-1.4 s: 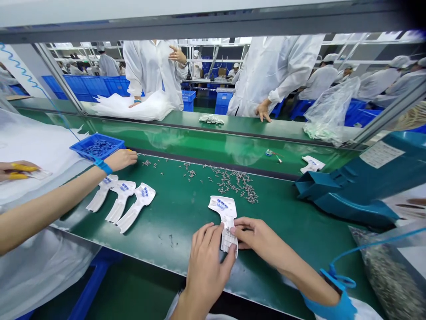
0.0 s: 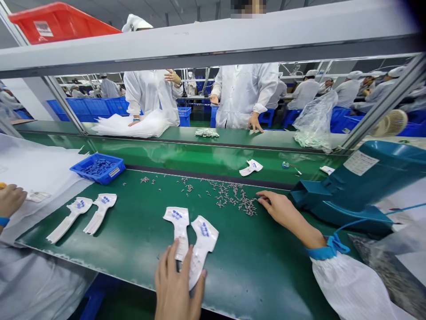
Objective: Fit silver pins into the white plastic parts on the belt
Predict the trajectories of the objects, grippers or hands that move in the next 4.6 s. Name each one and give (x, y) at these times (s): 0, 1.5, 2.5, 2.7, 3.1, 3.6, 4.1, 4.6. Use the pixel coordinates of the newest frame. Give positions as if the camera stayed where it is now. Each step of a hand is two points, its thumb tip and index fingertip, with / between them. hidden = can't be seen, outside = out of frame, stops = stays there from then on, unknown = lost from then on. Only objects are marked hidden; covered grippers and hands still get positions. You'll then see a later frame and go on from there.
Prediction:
white plastic gun-shaped shell: (202, 245) (249, 250) stops
white plastic gun-shaped shell: (179, 228) (207, 224) stops
left hand: (195, 269)/(194, 248) (256, 279)/(253, 255) (257, 279)/(252, 255) (256, 279)/(253, 255) (257, 278)/(251, 254) (255, 279)/(251, 254) (242, 267)/(248, 269) (259, 287)/(251, 258)
right hand: (261, 199)/(255, 195) (253, 261)/(245, 258) (255, 259)/(248, 258) (255, 260)/(247, 258) (258, 249)/(255, 251) (262, 208)/(259, 204) (244, 259)/(244, 263) (258, 256)/(260, 270)

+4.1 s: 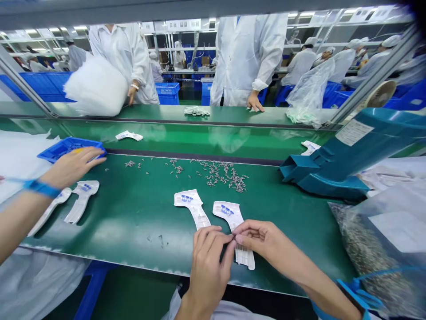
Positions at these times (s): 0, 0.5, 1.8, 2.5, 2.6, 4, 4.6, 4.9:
white plastic gun-shaped shell: (236, 225) (237, 227) (232, 221) (235, 145) (287, 142) stops
left hand: (230, 241)/(236, 242) (245, 255)/(239, 232) (236, 246)/(236, 226) (215, 236)/(211, 212) unknown
right hand: (232, 234)/(232, 236) (245, 230)/(247, 241) (234, 234)/(228, 227) (233, 155)/(230, 157) (240, 158)/(234, 156) (248, 186)/(244, 186) (245, 194)/(239, 191) (249, 189)/(243, 188)

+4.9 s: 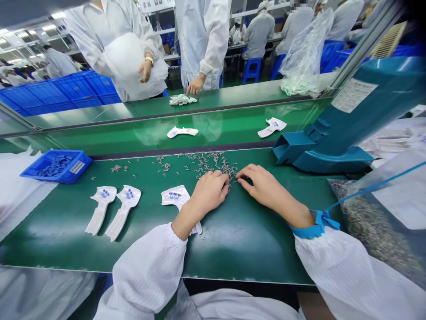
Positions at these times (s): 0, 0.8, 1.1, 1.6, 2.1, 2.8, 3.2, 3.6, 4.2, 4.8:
left hand: (227, 184)/(228, 186) (230, 170)/(234, 176) (230, 171)/(232, 177) (235, 172)/(235, 175) (236, 170)/(237, 168) (233, 171)/(234, 172) (235, 175)/(236, 172) (233, 175)/(234, 174) (230, 171)/(231, 175) (230, 169)/(233, 169)
right hand: (240, 179)/(234, 178) (235, 172)/(233, 172) (233, 172)/(233, 174) (236, 173)/(236, 174) (236, 170)/(236, 170) (237, 171)/(234, 171) (235, 170)/(235, 175) (234, 171)/(234, 174) (235, 173)/(233, 174) (244, 167)/(241, 166)

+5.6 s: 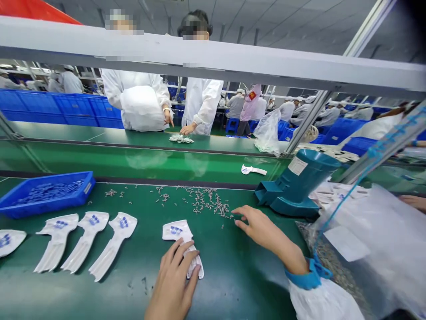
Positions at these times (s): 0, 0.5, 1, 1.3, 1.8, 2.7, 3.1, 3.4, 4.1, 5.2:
white plastic gun-shaped shell: (182, 237) (200, 242) (202, 244) (202, 245) (201, 243) (202, 247) (200, 246) (201, 246) (202, 249) (212, 187)
left hand: (195, 265)/(202, 253) (216, 267)/(221, 256) (211, 264)/(211, 253) (217, 276)/(206, 244) (218, 277)/(206, 243) (212, 270)/(209, 248) (206, 262)/(209, 263) (210, 265)/(207, 255) (219, 275)/(206, 246) (161, 255)/(157, 235)
right hand: (240, 219)/(234, 213) (230, 235)/(229, 233) (213, 252)/(215, 260) (210, 255)/(214, 264) (209, 254)/(210, 254) (216, 241)/(212, 237) (206, 250)/(205, 249) (208, 251)/(210, 258) (210, 255)/(213, 256) (215, 192)/(213, 195)

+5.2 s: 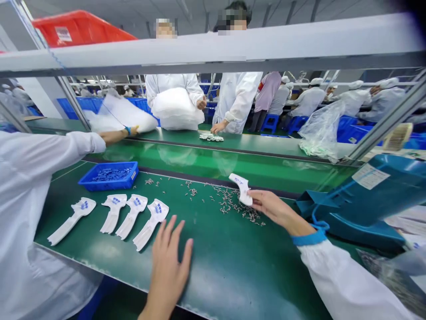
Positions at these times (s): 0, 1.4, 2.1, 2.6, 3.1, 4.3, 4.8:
white plastic gun-shaped shell: (242, 188) (273, 185) stops
white plastic gun-shaped shell: (152, 221) (238, 249) (236, 258) (235, 256) (237, 251) stops
left hand: (187, 243)/(185, 224) (238, 270)/(243, 261) (243, 280)/(238, 249) (241, 278)/(238, 253) (239, 276)/(237, 256) (246, 288)/(242, 259) (249, 291)/(242, 258)
right hand: (244, 194)/(242, 196) (253, 248)/(249, 250) (246, 262)/(237, 256) (244, 266)/(236, 252) (261, 208)/(259, 209) (244, 260)/(242, 253) (248, 261)/(246, 254)

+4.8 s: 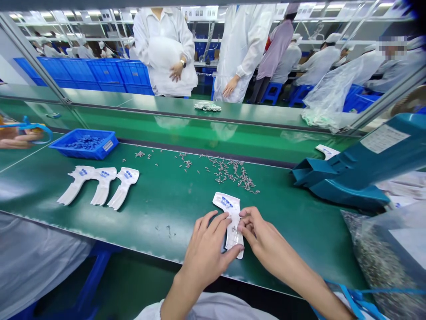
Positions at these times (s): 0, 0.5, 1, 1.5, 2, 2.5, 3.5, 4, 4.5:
white plastic gun-shaped shell: (232, 219) (235, 218) (234, 214) (253, 143) (314, 139) stops
white plastic gun-shaped shell: (124, 186) (124, 186) (124, 186) (124, 186) (142, 189) (219, 211) (235, 219) stops
left hand: (240, 248)/(235, 222) (238, 246)/(235, 223) (233, 241)/(233, 218) (175, 208)/(174, 190) (142, 196)/(144, 193) (219, 222)/(224, 220) (233, 179)/(236, 177) (243, 180)/(243, 181) (235, 209)/(235, 200)
right hand: (241, 225)/(239, 219) (237, 224)/(242, 217) (230, 223)/(230, 211) (247, 157)/(244, 154) (248, 173)/(242, 170) (246, 171)/(247, 171) (242, 180)/(238, 177) (243, 177)/(242, 175) (244, 200)/(243, 200)

